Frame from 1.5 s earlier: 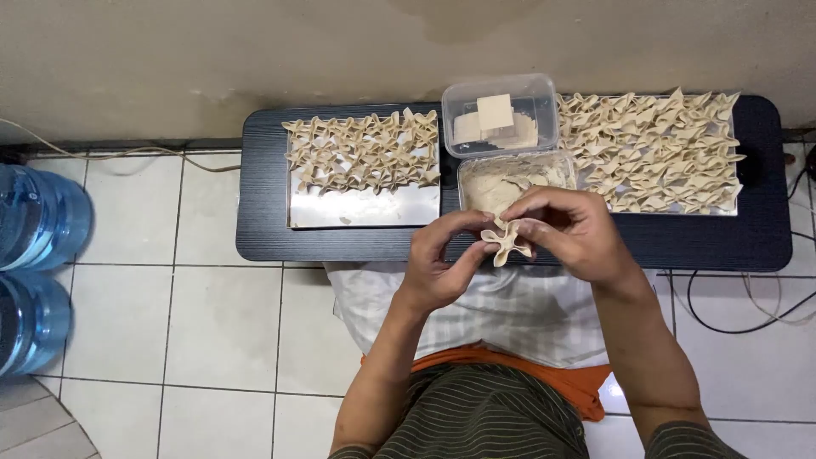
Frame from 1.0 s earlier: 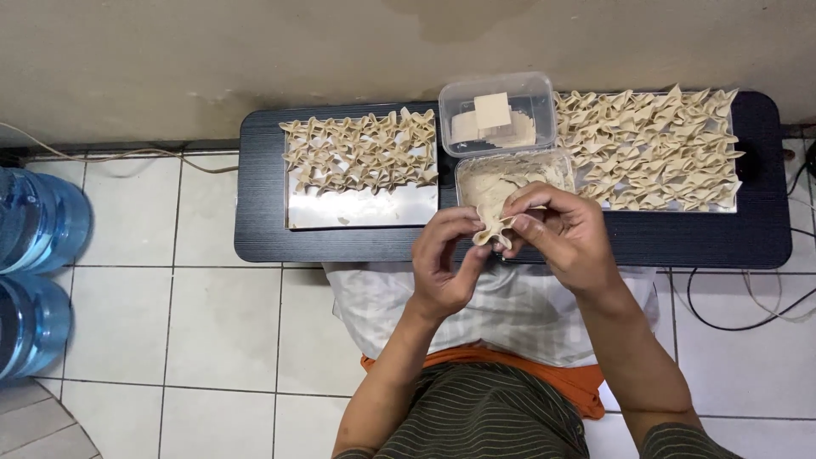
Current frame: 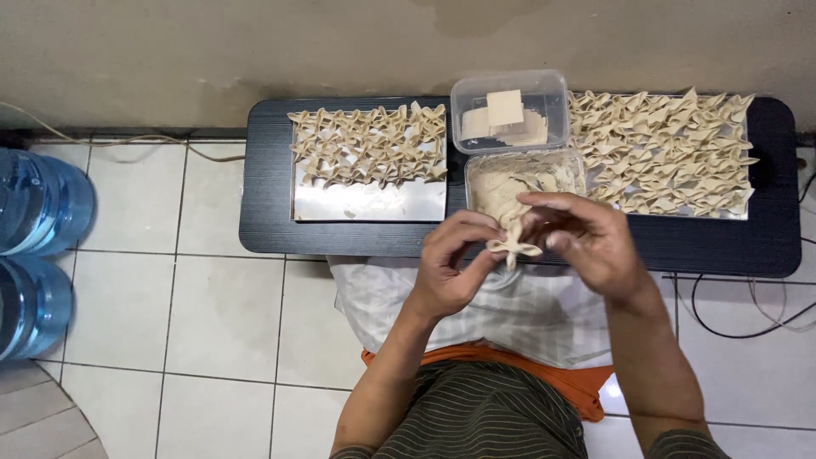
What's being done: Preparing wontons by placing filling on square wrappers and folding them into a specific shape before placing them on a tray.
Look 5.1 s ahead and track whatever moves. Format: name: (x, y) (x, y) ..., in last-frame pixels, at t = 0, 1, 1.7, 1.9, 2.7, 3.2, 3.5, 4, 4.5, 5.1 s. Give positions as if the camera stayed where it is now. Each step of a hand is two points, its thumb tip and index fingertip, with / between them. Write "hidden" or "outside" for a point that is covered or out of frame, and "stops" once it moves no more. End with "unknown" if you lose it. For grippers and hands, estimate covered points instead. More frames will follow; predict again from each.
folded star-shaped wonton: (513, 246) (344, 191) (311, 168) (323, 162) (502, 182) (519, 188) (518, 186) (500, 192) (466, 228) (568, 253)
left hand: (504, 248)/(502, 239) (447, 293)/(447, 297) (409, 275)/(410, 282) (410, 275)/(412, 279) (293, 174)/(294, 173) (301, 175)/(306, 176) (304, 168)/(303, 173) (296, 165)/(297, 169) (447, 228)/(452, 225) (551, 258)/(558, 246)
right hand: (546, 235)/(524, 202) (347, 187)/(344, 184) (308, 174)/(307, 168) (320, 167)/(319, 164) (477, 180)/(475, 172) (492, 187)/(492, 179) (493, 185)/(490, 178) (472, 193)/(468, 179) (479, 232)/(476, 212) (576, 255)/(577, 241)

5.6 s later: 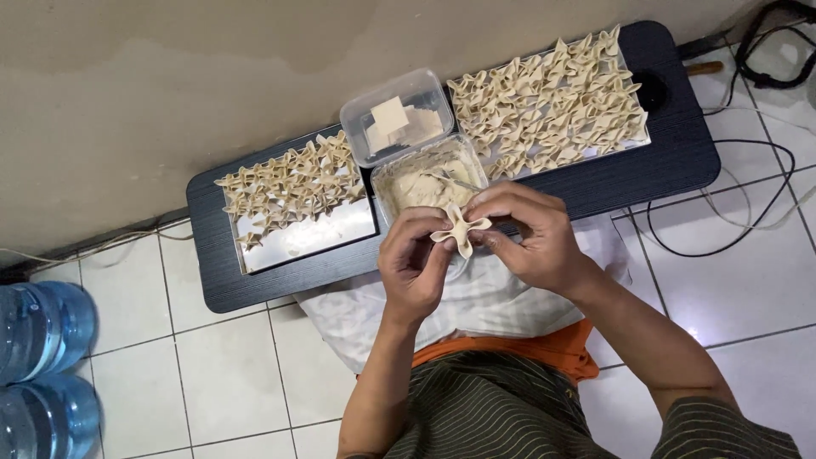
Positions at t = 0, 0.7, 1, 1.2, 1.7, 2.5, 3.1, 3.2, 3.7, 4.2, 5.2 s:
folded star-shaped wonton: (460, 229) (463, 238) (447, 231) (445, 228) (413, 221) (440, 215) (457, 212) (463, 211) (481, 193) (477, 185) (354, 199)
left hand: (450, 235)/(449, 227) (454, 240)/(449, 233) (439, 232)/(432, 226) (432, 229)/(430, 219) (407, 230)/(398, 221) (432, 218)/(428, 209) (447, 215)/(446, 203) (455, 213)/(454, 205) (472, 196)/(471, 189) (467, 200)/(456, 178) (343, 205)/(334, 193)
right hand: (469, 224)/(466, 219) (464, 230)/(465, 228) (454, 229)/(452, 223) (466, 209)/(444, 179) (427, 209)/(421, 208) (444, 212)/(442, 205) (462, 205)/(459, 200) (470, 205)/(467, 202) (492, 188)/(487, 183) (484, 176)/(476, 169) (375, 191)/(370, 186)

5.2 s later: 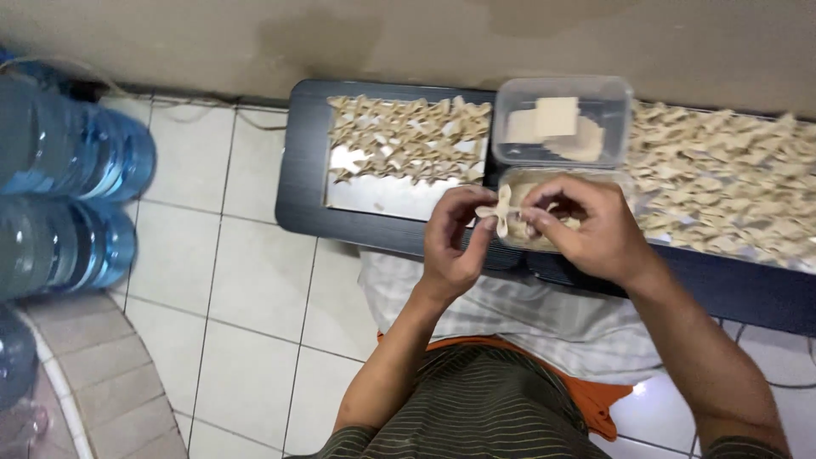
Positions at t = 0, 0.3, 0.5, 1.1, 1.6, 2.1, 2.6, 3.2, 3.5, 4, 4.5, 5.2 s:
folded star-shaped wonton: (502, 210) (404, 160) (359, 155) (359, 157) (364, 162) stops
left hand: (492, 215)/(487, 198) (399, 231)/(403, 227) (359, 200)/(354, 193) (370, 184)/(357, 176) (447, 192)/(445, 177) (534, 204)/(538, 190) (549, 201)/(551, 193) (534, 189)/(540, 180) (542, 148)/(547, 115) (539, 137)/(545, 114) (543, 134)/(554, 104) (543, 131)/(553, 109)
right hand: (529, 213)/(526, 205) (403, 157)/(400, 152) (358, 146)/(358, 142) (357, 149)/(361, 144) (494, 136)/(494, 127) (572, 141)/(571, 122) (564, 141)/(566, 118) (565, 141)/(567, 115) (571, 139)/(572, 113) (579, 135)/(575, 113) (577, 140)/(573, 117) (573, 141)/(573, 114)

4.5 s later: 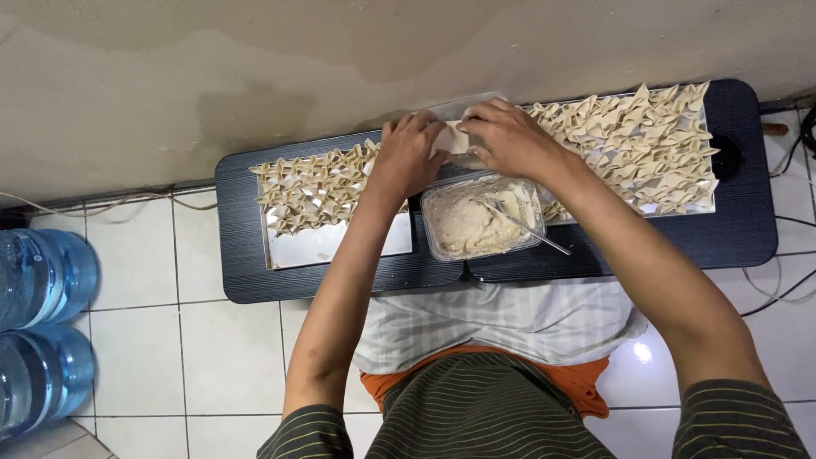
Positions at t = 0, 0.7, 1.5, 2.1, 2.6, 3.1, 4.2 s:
square wonton wrapper: (451, 138) (452, 139) (455, 135) (469, 127) (465, 203) (448, 225) (443, 225)
metal fork: (524, 227) (524, 227) (524, 227) (524, 227) (524, 227) (522, 231) (534, 186)
left hand: (444, 155)/(445, 127) (443, 152)/(446, 132) (443, 156)/(445, 125) (454, 148)/(461, 137) (459, 202)/(469, 190) (436, 226)/(451, 237) (431, 225)/(444, 209)
right hand: (473, 153)/(465, 134) (469, 155)/(463, 132) (469, 140)/(466, 136) (490, 132)/(486, 135) (519, 227)/(511, 214) (551, 256)/(535, 231) (520, 183)/(509, 192)

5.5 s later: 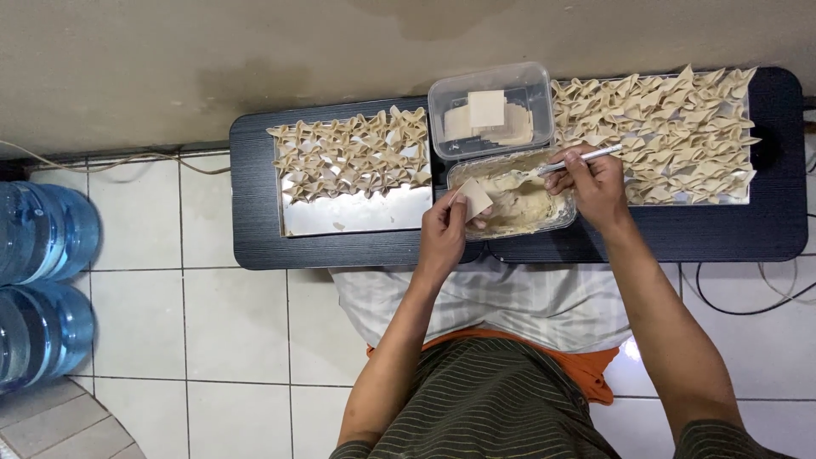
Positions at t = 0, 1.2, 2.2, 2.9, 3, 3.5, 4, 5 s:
square wonton wrapper: (473, 199) (470, 194) (479, 205) (483, 205) (485, 205) (488, 209) (494, 213) (483, 208)
metal fork: (571, 161) (594, 159) (594, 178) (584, 200) (581, 200) (586, 195) (581, 190) (579, 185)
left hand: (463, 197)/(475, 180) (462, 196)/(470, 177) (468, 202)/(466, 230) (464, 207)/(464, 233) (464, 206)/(466, 235) (461, 217)/(478, 208) (467, 220)/(485, 214) (461, 212)/(479, 223)
right hand: (568, 155)/(551, 161) (609, 146)/(589, 154) (602, 169)/(582, 174) (613, 202)/(587, 201) (615, 202)/(586, 199) (608, 188)/(579, 197) (607, 179)/(579, 183) (611, 173)/(593, 177)

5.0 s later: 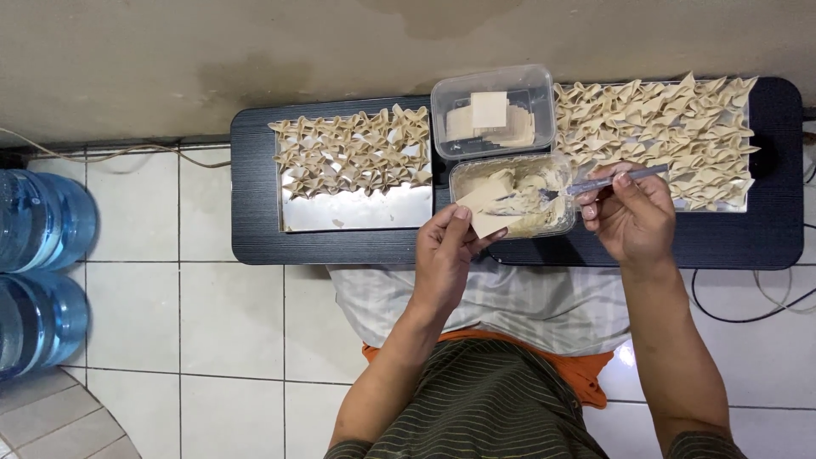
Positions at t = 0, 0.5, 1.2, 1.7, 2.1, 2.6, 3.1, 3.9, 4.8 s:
square wonton wrapper: (488, 207) (482, 203) (478, 200) (475, 196) (475, 198) (466, 191) (469, 193) stops
metal fork: (584, 187) (584, 205) (592, 208) (576, 226) (580, 216) (584, 217) (582, 226) (584, 227) (589, 226)
left hand: (466, 211)/(483, 223) (465, 214)/(477, 203) (460, 210)/(479, 203) (466, 204)/(488, 202) (466, 206)/(479, 221) (457, 206)/(481, 211) (456, 206)/(472, 212) (458, 198)/(480, 215) (463, 198)/(451, 238)
right hand: (617, 176)/(598, 179) (637, 209)/(613, 206) (620, 217)/(600, 209) (598, 235)/(581, 230) (607, 225)/(585, 215) (617, 234)/(600, 208) (609, 238)/(592, 220) (603, 244)/(595, 216) (604, 236)/(584, 216)

